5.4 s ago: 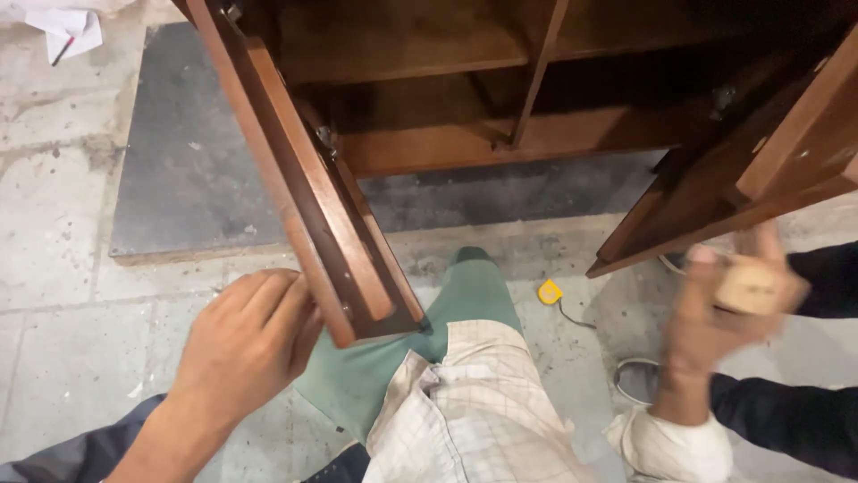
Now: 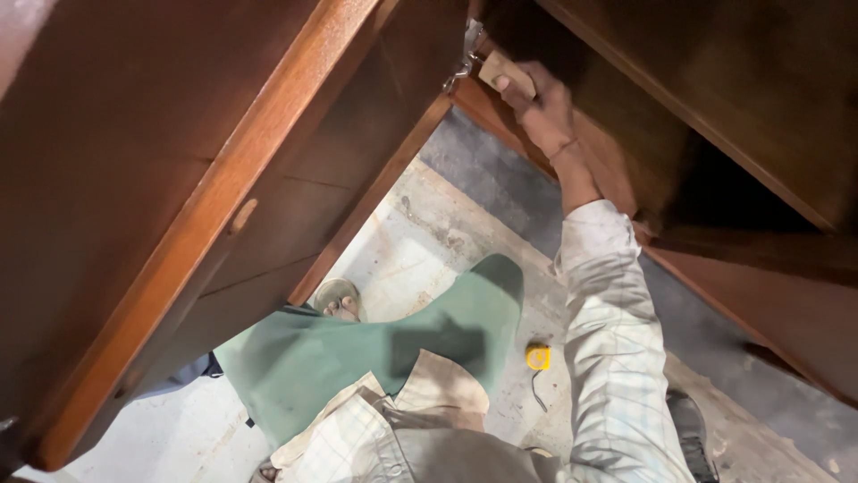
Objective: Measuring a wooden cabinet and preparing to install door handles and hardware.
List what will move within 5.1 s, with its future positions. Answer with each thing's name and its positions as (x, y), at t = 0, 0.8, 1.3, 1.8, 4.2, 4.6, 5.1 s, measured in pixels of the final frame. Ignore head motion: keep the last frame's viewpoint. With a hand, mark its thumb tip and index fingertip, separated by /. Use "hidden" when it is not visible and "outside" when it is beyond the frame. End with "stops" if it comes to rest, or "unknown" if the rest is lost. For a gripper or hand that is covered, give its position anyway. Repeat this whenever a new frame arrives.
wooden-handled screwdriver: (505, 74) (507, 279) (504, 364) (510, 356) (520, 379) (527, 372) (525, 380)
wooden cabinet door with a pale spot: hidden (329, 157) (575, 88) (630, 133) stops
right hand: (500, 82)/(509, 72) (520, 284)/(501, 284) (511, 366)/(500, 355) (515, 364)/(507, 352) (518, 390)/(517, 378) (526, 382)/(525, 373) (524, 388)/(523, 375)

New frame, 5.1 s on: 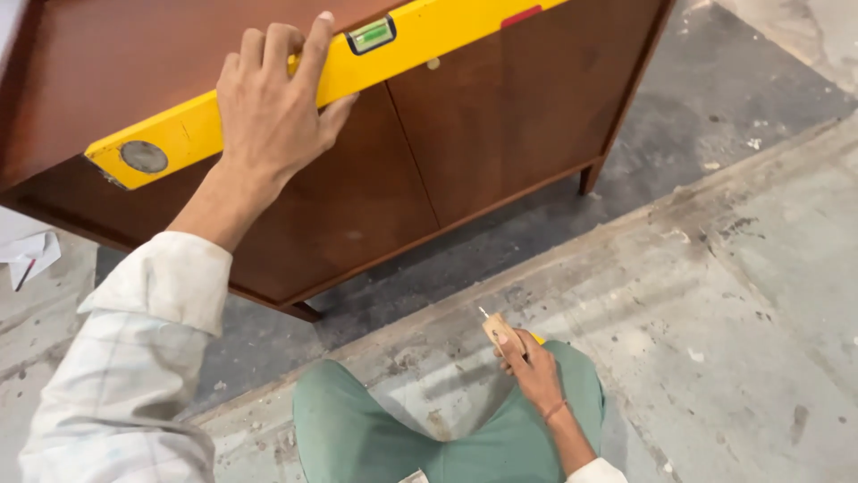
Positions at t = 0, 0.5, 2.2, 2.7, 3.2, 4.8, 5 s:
yellow spirit level: (373, 51) (373, 53) hidden hidden hidden hidden (197, 136)
left hand: (344, 102)/(324, 26) (361, 86)/(358, 30) unknown

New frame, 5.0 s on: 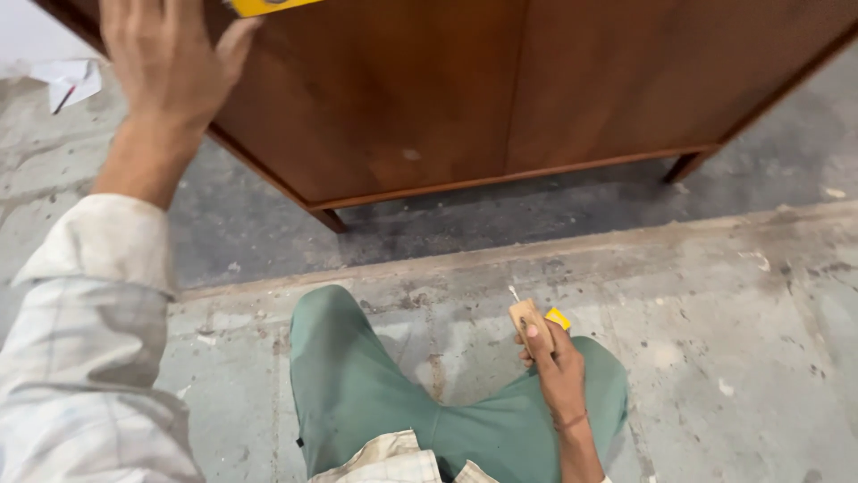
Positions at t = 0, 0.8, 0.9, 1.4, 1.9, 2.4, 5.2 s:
left hand: (240, 41)/outside (226, 42)/outside (226, 44)/outside (200, 45)/outside (213, 51)/outside (218, 50)/outside unknown

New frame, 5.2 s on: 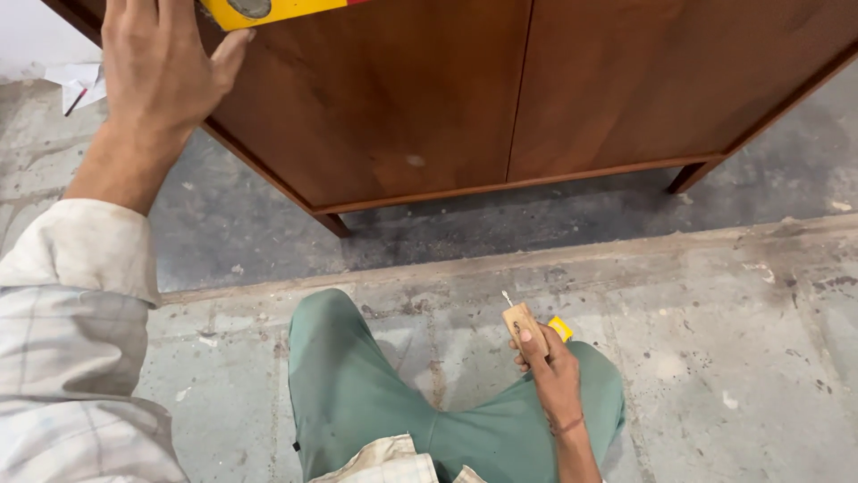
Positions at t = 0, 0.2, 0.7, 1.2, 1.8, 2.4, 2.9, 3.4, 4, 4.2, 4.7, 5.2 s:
wooden-handled screwdriver: (524, 327) (525, 328) (524, 330) (525, 329) (525, 325) (528, 328) (527, 321) (571, 335) (640, 414) hidden hidden hidden
yellow spirit level: hidden (281, 11) (284, 8) (288, 7) outside outside outside (532, 190) (603, 243) (649, 296) (640, 311) (609, 294)
yellow tape measure: (559, 329) (559, 329) (559, 329) (559, 329) (559, 329) (559, 329) (559, 329) (559, 329) (559, 329) (559, 329) (567, 352) (544, 236)
right hand: (527, 332)/(521, 324) (528, 333)/(522, 324) (528, 335)/(522, 326) (528, 335)/(523, 326) (528, 330)/(521, 325) (527, 332)/(529, 327) (524, 327)/(530, 322) (579, 348)/(572, 340) (637, 419)/(640, 421) (597, 391)/(616, 386) (550, 352)/(558, 338) (520, 230)/(541, 218)

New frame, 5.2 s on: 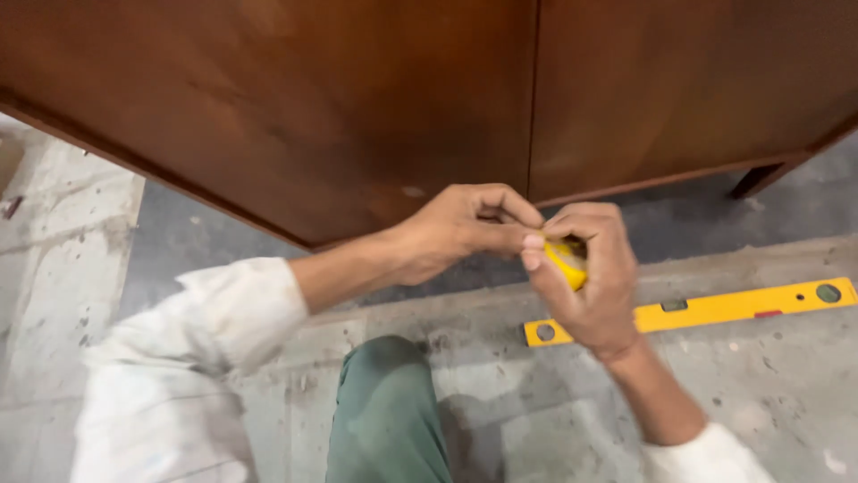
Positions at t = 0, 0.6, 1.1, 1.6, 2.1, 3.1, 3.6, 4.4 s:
yellow tape measure: (564, 260) (471, 258) (560, 143) (571, 85) (566, 90) stops
left hand: (537, 238)/(545, 229) (401, 167)/(415, 155) (467, 300)/(470, 286) (467, 332)/(477, 310) (460, 328)/(470, 306) stops
right hand: (533, 252)/(560, 231) (475, 251)/(473, 248) (580, 102)/(574, 109) (573, 39)/(571, 55) (575, 39)/(574, 53) (570, 39)/(566, 58) stops

